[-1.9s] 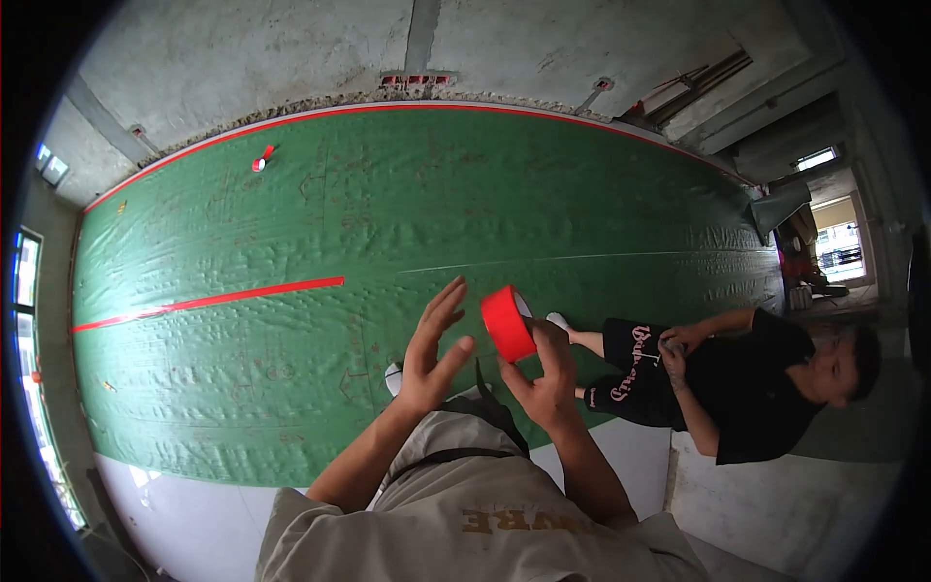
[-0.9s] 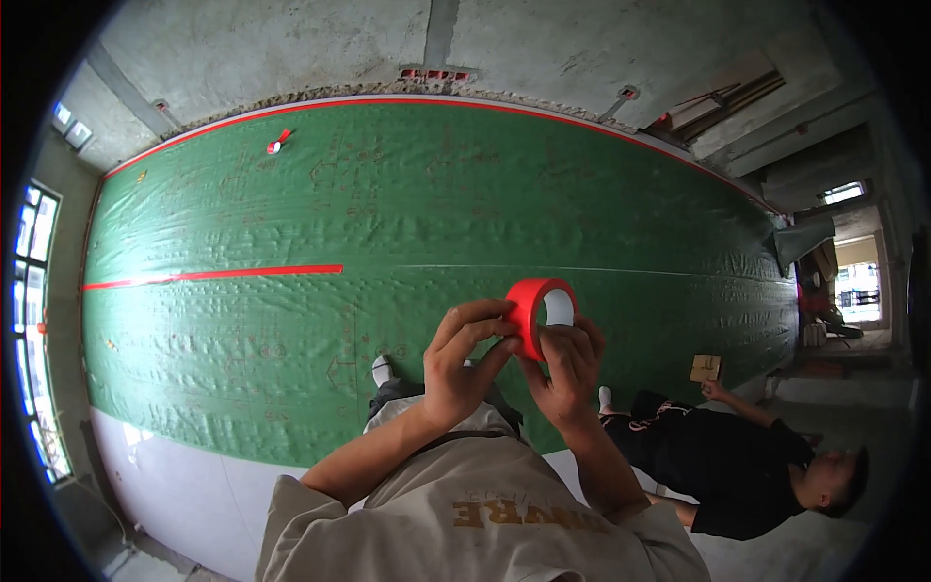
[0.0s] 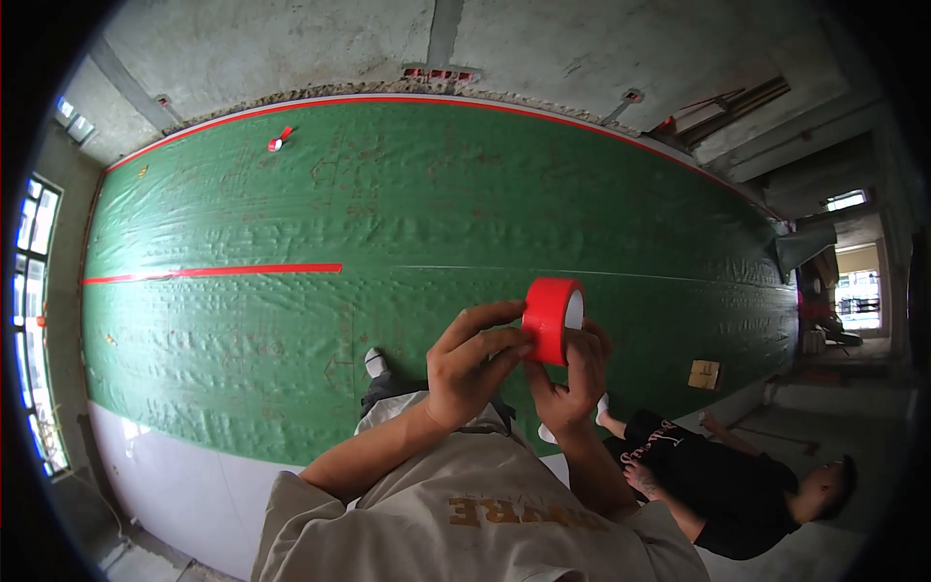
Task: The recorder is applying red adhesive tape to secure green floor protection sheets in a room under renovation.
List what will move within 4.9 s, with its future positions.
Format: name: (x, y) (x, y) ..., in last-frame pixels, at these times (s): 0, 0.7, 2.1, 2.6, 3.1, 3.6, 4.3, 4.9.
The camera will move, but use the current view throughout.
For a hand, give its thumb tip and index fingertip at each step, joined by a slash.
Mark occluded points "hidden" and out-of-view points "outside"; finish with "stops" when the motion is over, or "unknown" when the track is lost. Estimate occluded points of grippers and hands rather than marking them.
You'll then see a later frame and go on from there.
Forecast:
red adhesive tape roll: (553, 320) (501, 301) (496, 310) (475, 347) (457, 316) (464, 316) (457, 307) (456, 302)
left hand: (524, 349)/(524, 328) (456, 345)/(442, 320) (470, 327)/(469, 279) (450, 364)/(459, 351) (469, 362)/(465, 342) (479, 360)/(475, 342) (479, 350)/(480, 327) (479, 345)/(479, 318)
right hand: (525, 352)/(549, 335) (476, 336)/(496, 323) (506, 348)/(524, 315) (497, 371)/(495, 318) (487, 340)/(491, 325) (499, 337)/(502, 327) stops

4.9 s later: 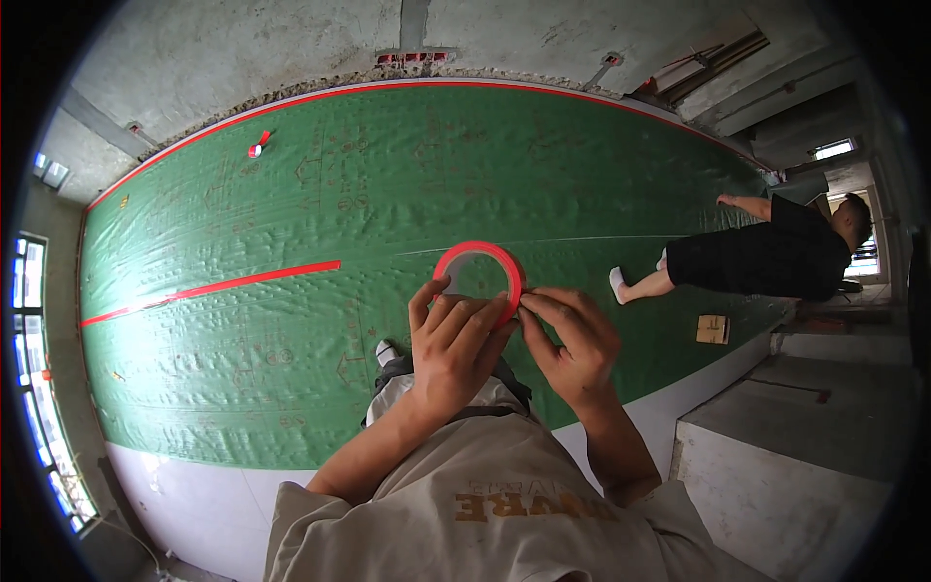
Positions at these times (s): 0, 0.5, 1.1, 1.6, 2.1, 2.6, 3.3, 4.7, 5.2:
red adhesive tape roll: (479, 282) (478, 281) (507, 326) (530, 312) (535, 323) (503, 325) (464, 291) (508, 295) (594, 272)
left hand: (506, 324)/(506, 296) (504, 323)/(506, 299) (483, 323)/(490, 311) (510, 325)/(515, 293) (520, 323)/(516, 314) (478, 326)/(474, 317) (438, 266)/(433, 269) (481, 302)/(478, 305) (449, 306)/(446, 309)
right hand: (526, 310)/(530, 296) (525, 306)/(533, 303) (538, 327)/(546, 282) (533, 345)/(540, 307) (538, 340)/(538, 306) (504, 345)/(503, 309) (450, 312)/(467, 285) (523, 305)/(518, 291) (582, 285)/(588, 274)

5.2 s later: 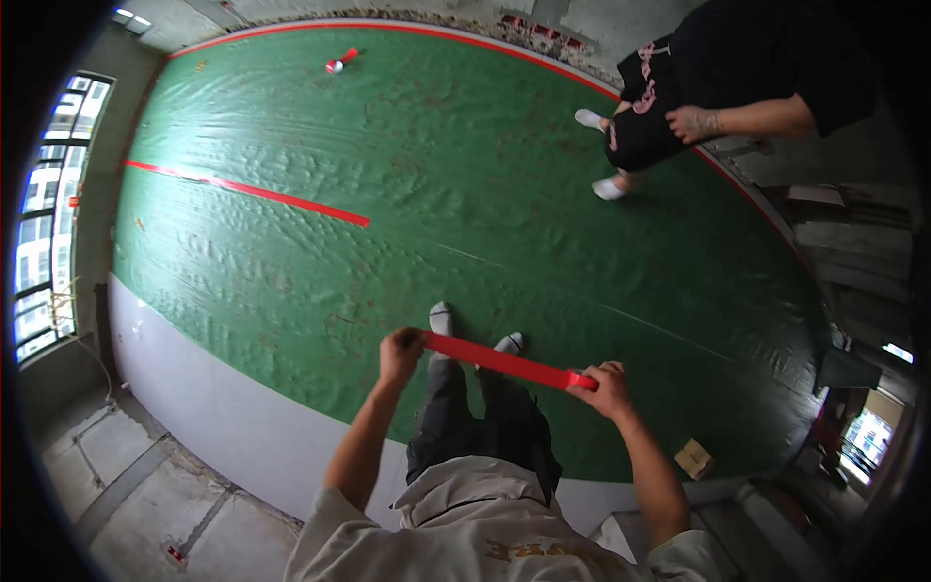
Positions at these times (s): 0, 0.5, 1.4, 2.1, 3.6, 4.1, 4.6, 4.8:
red adhesive tape roll: (588, 383) (584, 360) (562, 297) (461, 249) (472, 249) (586, 288) (575, 292) (574, 291)
left hand: (424, 334)/(422, 334) (419, 290)/(415, 290) (445, 264)/(442, 263) (365, 217)/(363, 216) (385, 222)/(375, 208) (371, 220)/(364, 205) stops
right hand: (567, 390)/(581, 380) (570, 368)/(580, 356) (554, 300)/(558, 296) (455, 254)/(460, 247) (464, 253)/(472, 250) (572, 289)/(584, 289) (567, 286)/(578, 292) (565, 286)/(576, 292)

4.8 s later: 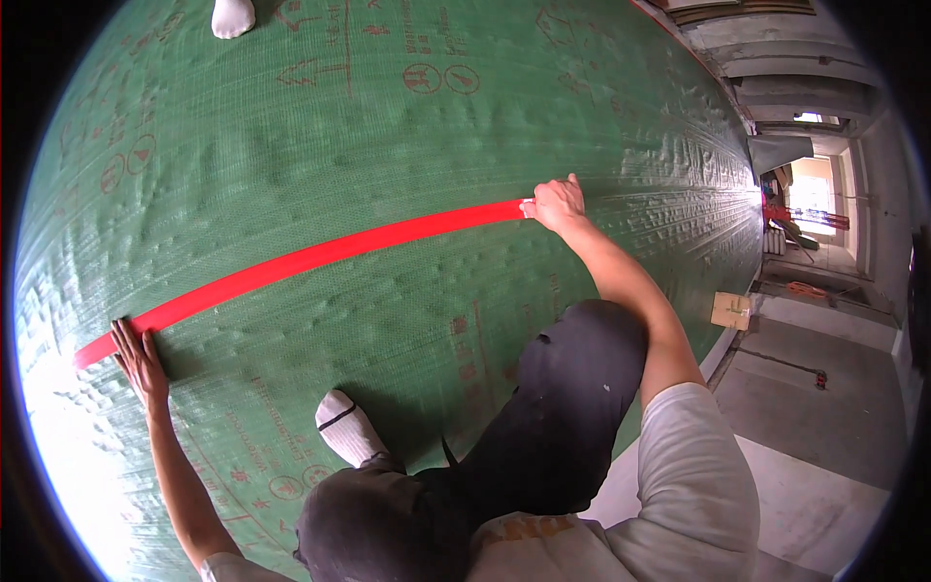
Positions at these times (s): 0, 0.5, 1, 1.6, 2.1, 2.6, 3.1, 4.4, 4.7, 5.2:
red adhesive tape roll: (540, 207) (554, 208) (532, 204) (542, 206) (512, 219) (519, 223) (657, 197) stops
left hand: (140, 334)/(115, 319) (281, 303)/(238, 265) (446, 269)/(427, 218) (343, 288)/(320, 231) (497, 264)/(471, 216) (493, 272)/(449, 221) (455, 285)/(424, 228) (572, 221)/(554, 200) (642, 220)/(628, 195) (633, 231)/(627, 202)
right hand: (522, 207)/(542, 205) (534, 210)/(551, 209) (520, 206)/(535, 198) (525, 210)/(536, 206) (487, 215)/(485, 220) (516, 229)/(519, 227) (651, 209)/(649, 201) (647, 202)/(652, 201) stops

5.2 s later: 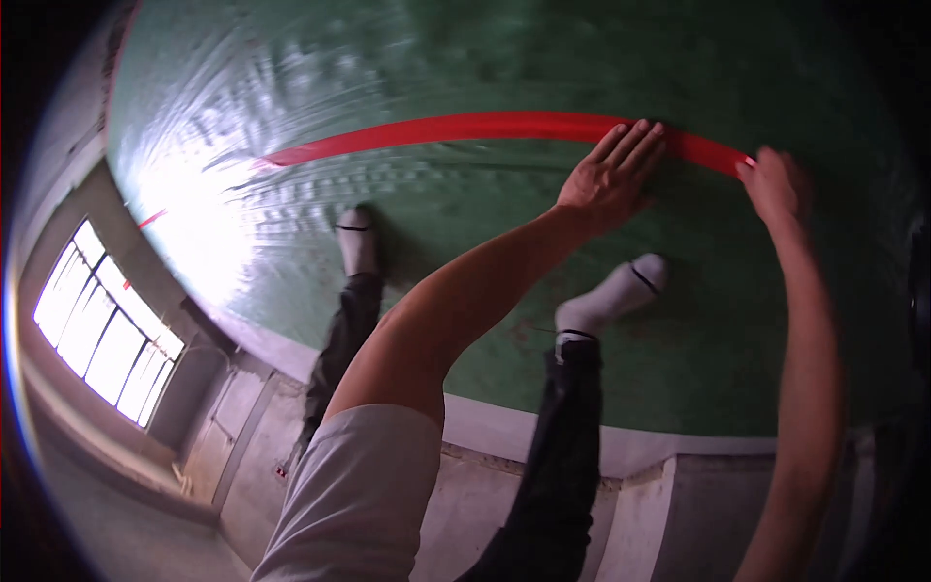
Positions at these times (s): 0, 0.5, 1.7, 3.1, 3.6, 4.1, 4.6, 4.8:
red adhesive tape roll: (758, 169) (766, 171) (810, 241) (885, 252) (888, 254) (882, 246) (890, 254) (874, 245)
left hand: (648, 202)/(658, 144) (428, 171)/(397, 127) (636, 212)/(636, 128) (580, 182)/(568, 125) (821, 206)/(798, 176) (867, 279)/(876, 246) (755, 225)/(761, 174) (767, 219)/(777, 173)
right hand: (740, 164)/(757, 171) (756, 168)/(774, 179) (802, 248)/(812, 236) (882, 250)/(884, 256) (886, 250)/(887, 258) (884, 249)/(884, 253) (883, 246)/(885, 251) (876, 242)/(878, 249)

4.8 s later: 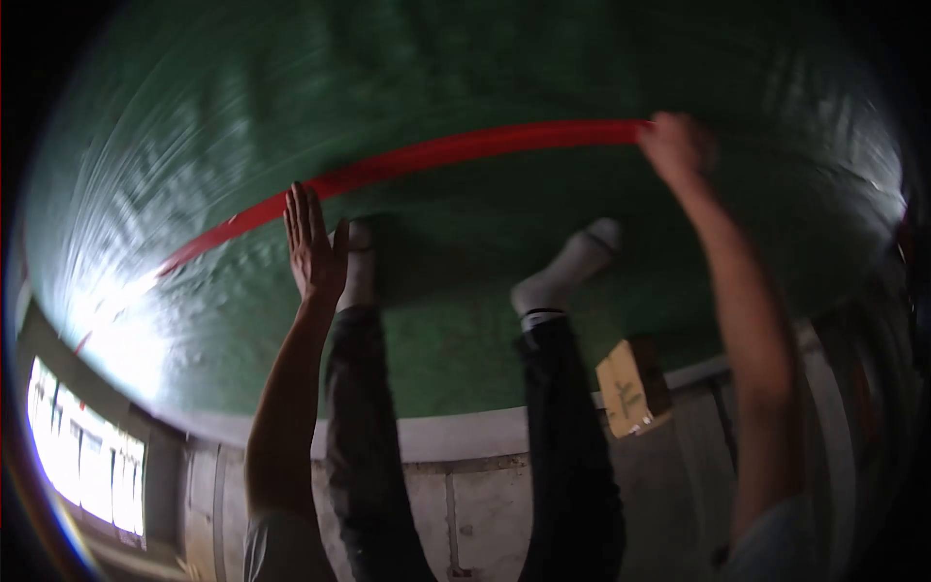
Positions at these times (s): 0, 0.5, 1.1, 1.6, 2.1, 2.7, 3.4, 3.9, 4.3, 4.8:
red adhesive tape roll: (656, 134) (665, 139) (772, 198) (854, 209) (829, 176) (827, 173) (829, 168) (819, 164) (822, 165) (825, 172)
left hand: (356, 214)/(324, 175) (636, 188)/(634, 133) (592, 182)/(584, 117) (559, 206)/(547, 133) (566, 207)/(551, 135) (612, 181)/(592, 127) (821, 192)/(821, 158) (776, 192)/(783, 154) (703, 149)/(663, 132) (812, 201)/(822, 171)
right hand: (657, 128)/(670, 136) (650, 127)/(651, 125) (768, 198)/(774, 191) (848, 205)/(853, 206) (824, 172)/(829, 177) (824, 169)/(827, 174) (827, 168)/(830, 173) (818, 164)/(823, 167) (816, 161)/(819, 163) (827, 176)/(821, 172)

